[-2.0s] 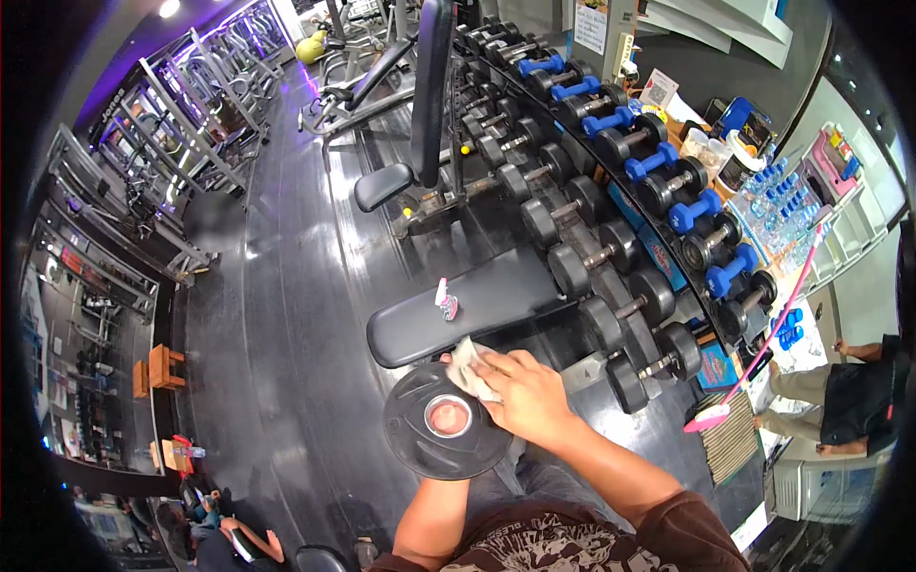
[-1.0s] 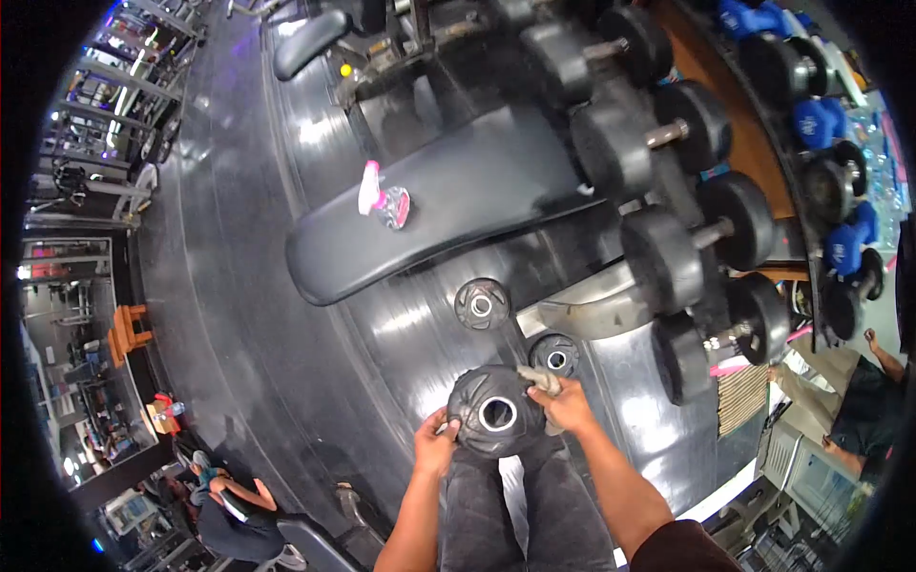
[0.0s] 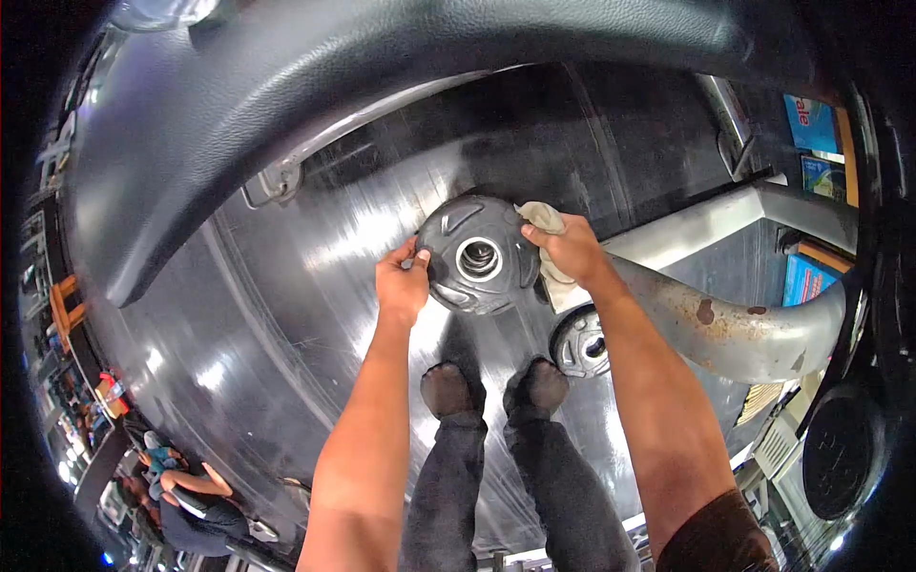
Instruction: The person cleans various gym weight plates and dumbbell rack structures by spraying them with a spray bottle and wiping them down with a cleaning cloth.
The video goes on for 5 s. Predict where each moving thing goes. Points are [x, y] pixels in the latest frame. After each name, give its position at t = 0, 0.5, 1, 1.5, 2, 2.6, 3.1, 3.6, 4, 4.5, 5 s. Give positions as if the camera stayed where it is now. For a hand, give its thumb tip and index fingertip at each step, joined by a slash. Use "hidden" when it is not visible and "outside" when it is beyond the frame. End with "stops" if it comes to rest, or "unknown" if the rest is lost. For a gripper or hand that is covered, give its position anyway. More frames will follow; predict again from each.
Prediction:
black weight plate: [587, 345] [587, 345] [587, 345] [587, 345] [593, 339] [598, 409] hidden hidden hidden hidden hidden
beige cleaning cloth: [545, 232] [540, 228] [579, 218] [637, 292] [663, 447] [670, 486] hidden hidden hidden hidden hidden
left hand: [425, 252]/[418, 242] [423, 243]/[415, 235] [444, 250]/[417, 239] [561, 385]/[555, 360] [598, 366]/[597, 349] [617, 436]/[579, 409] unknown
right hand: [523, 229]/[526, 223] [522, 224]/[530, 217] [557, 218]/[575, 210] [623, 305]/[631, 283] [680, 455]/[659, 426] [685, 500]/[664, 465] unknown

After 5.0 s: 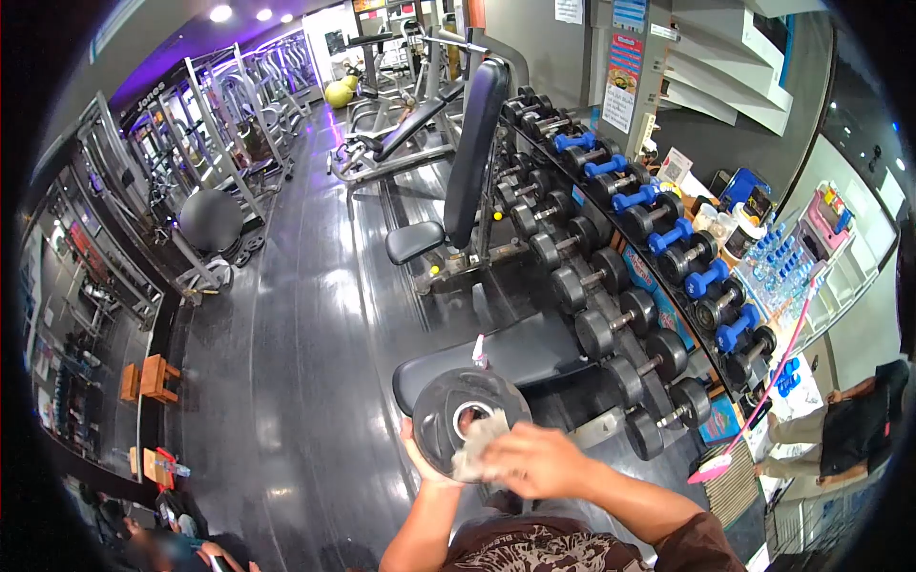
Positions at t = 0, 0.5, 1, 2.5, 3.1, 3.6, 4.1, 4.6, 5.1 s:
black weight plate: [471, 422] [455, 420] [460, 428] [495, 417] [470, 410] [448, 427] [417, 409] [420, 413] [454, 426]
beige cleaning cloth: [481, 445] [497, 395] [425, 388] [519, 429] [477, 459] [426, 377] [444, 429] [449, 433] [410, 422]
left hand: [398, 422]/[449, 393] [383, 425]/[432, 387] [398, 432]/[433, 395] [412, 414]/[475, 375] [391, 411]/[450, 378] [374, 415]/[417, 378] [345, 415]/[386, 380] [351, 418]/[399, 385] [378, 427]/[417, 395]
right hand: [498, 470]/[480, 454] [496, 433]/[491, 409] [442, 429]/[435, 404] [522, 443]/[521, 409] [499, 487]/[466, 470] [454, 416]/[429, 392] [449, 478]/[430, 443] [442, 470]/[435, 439] [415, 464]/[396, 433]

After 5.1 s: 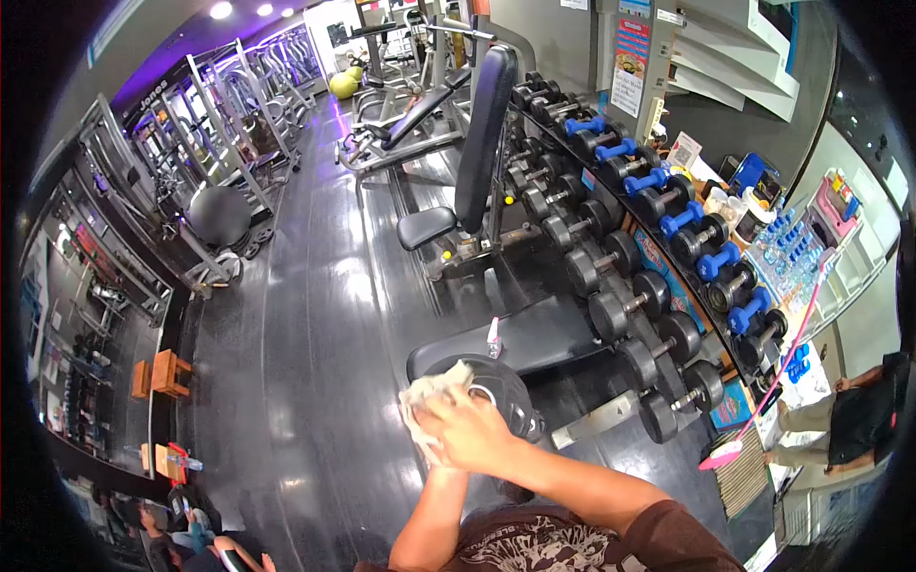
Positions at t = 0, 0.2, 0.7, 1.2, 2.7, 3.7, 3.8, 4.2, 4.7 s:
black weight plate: [475, 405] [459, 403] [468, 405] [509, 425] [529, 416] stops
beige cleaning cloth: [432, 400] [454, 440] [482, 410] [556, 408] [568, 442] [572, 440] [572, 441] [575, 441] [580, 411]
left hand: [399, 407]/[438, 373] [393, 406]/[436, 377] [405, 404]/[447, 378] [456, 416]/[496, 403] [543, 430]/[529, 420] [538, 437]/[529, 422] [538, 435]/[531, 424] [544, 433]/[532, 418] [497, 415]/[482, 408]
right hand: [437, 443]/[418, 412] [477, 478]/[448, 455] [502, 450]/[479, 428] [545, 405]/[543, 400] [573, 436]/[571, 439] [576, 435]/[575, 438] [577, 436]/[575, 438] [582, 434]/[578, 437] [594, 400]/[576, 408]

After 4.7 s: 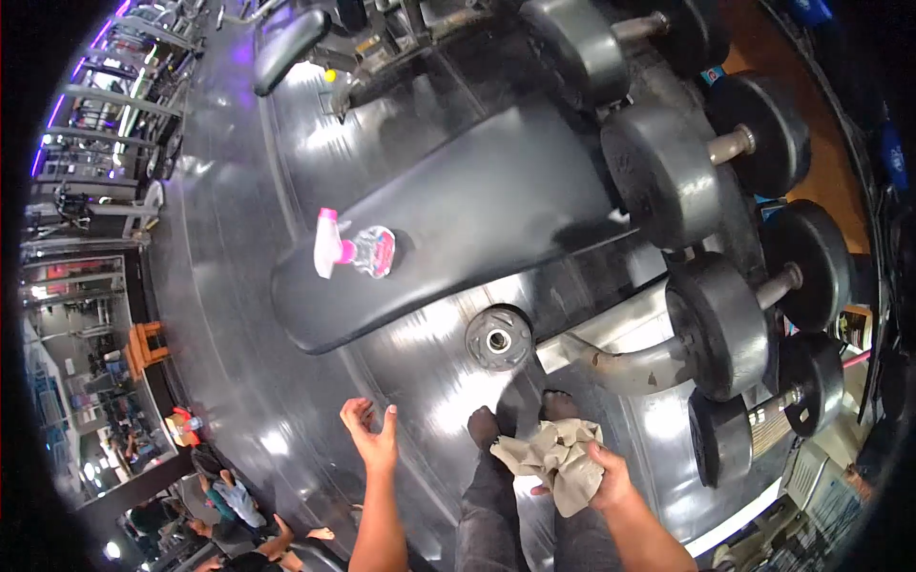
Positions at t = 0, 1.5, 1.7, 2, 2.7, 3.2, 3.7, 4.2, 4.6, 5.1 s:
beige cleaning cloth: [555, 459] [649, 556] outside [813, 434] [783, 408] [718, 425] [699, 441] [708, 491] [722, 483] [692, 445]
clear spray bottle with pink nozzle: [361, 250] [451, 570] outside [581, 567] [664, 528] [653, 523] [641, 517] [618, 549] [646, 517] [615, 539]
left hand: [396, 409]/[366, 398] outside/[457, 558] outside outside/[615, 567] [696, 532]/[682, 526] [682, 523]/[674, 514] [668, 516]/[662, 505] [651, 550]/[639, 539] [668, 525]/[670, 506] [631, 548]/[639, 530]
right hand: [594, 442]/[552, 431] [676, 550]/[657, 534] [734, 555]/[717, 540] [794, 467]/[806, 437] [778, 424]/[784, 406] [719, 449]/[717, 431] [708, 459]/[702, 446] [716, 494]/[709, 484] [724, 501]/[714, 492] [708, 459]/[703, 446]

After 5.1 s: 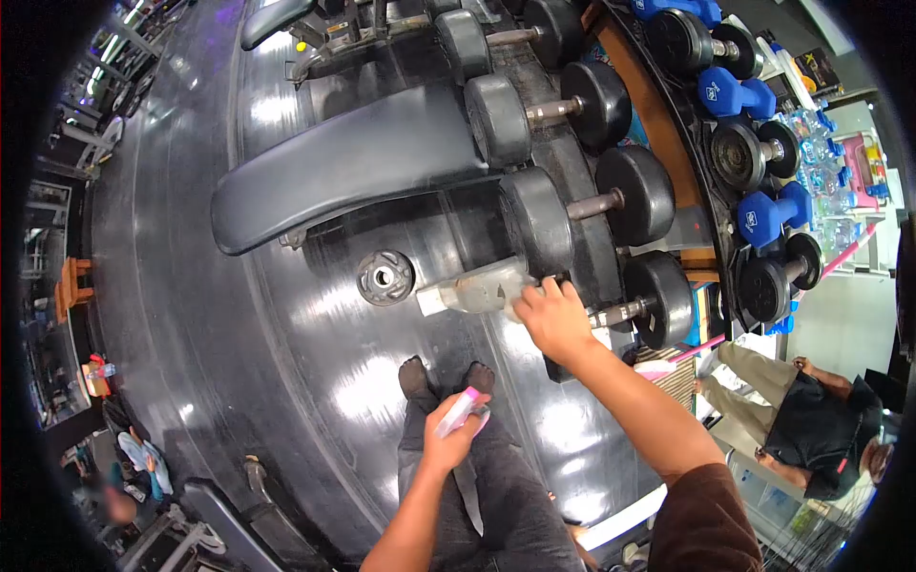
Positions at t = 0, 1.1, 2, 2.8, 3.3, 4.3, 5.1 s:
beige cleaning cloth: [517, 306] [525, 337] [540, 313] [519, 307] [537, 294] [557, 376] [565, 362]
clear spray bottle with pink nozzle: [462, 416] [429, 437] [406, 444] [416, 454] [460, 448] [464, 458] [495, 444]
left hand: [474, 416]/[479, 396] [444, 434]/[443, 417] [418, 442]/[416, 425] [426, 450]/[425, 435] [479, 444]/[476, 427] [485, 454]/[480, 440] [517, 432]/[509, 419]
right hand: [535, 321]/[529, 310] [543, 339]/[525, 326] [514, 328]/[518, 319] [537, 323]/[528, 311] [556, 313]/[540, 290] [563, 400]/[544, 385] [574, 373]/[559, 364]

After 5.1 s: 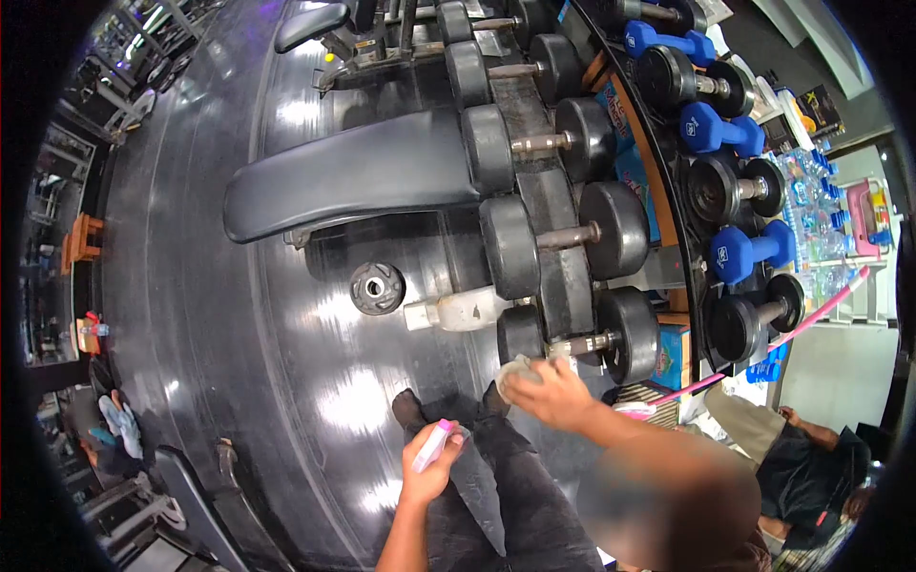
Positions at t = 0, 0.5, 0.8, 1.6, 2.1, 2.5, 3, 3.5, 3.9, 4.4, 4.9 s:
beige cleaning cloth: [517, 379] [535, 378] [495, 323] [639, 313] [623, 299] [622, 313] [637, 368] [635, 323] [629, 317] [611, 408] [581, 376]
clear spray bottle with pink nozzle: [438, 446] [448, 461] [454, 464] [554, 443] [543, 407] [536, 413] stops
left hand: [460, 438]/[456, 426] [465, 451]/[461, 439] [471, 454]/[467, 442] [581, 444]/[567, 421] [554, 399]/[553, 379] [543, 402]/[552, 382] stops
right hand: [525, 391]/[510, 380] [539, 402]/[518, 393] [505, 342]/[499, 334] [635, 351]/[637, 322] [627, 323]/[623, 299] [628, 334]/[623, 306] [638, 387]/[630, 363] [638, 349]/[628, 327] [634, 337]/[625, 311] [614, 422]/[602, 401] [581, 400]/[565, 378]

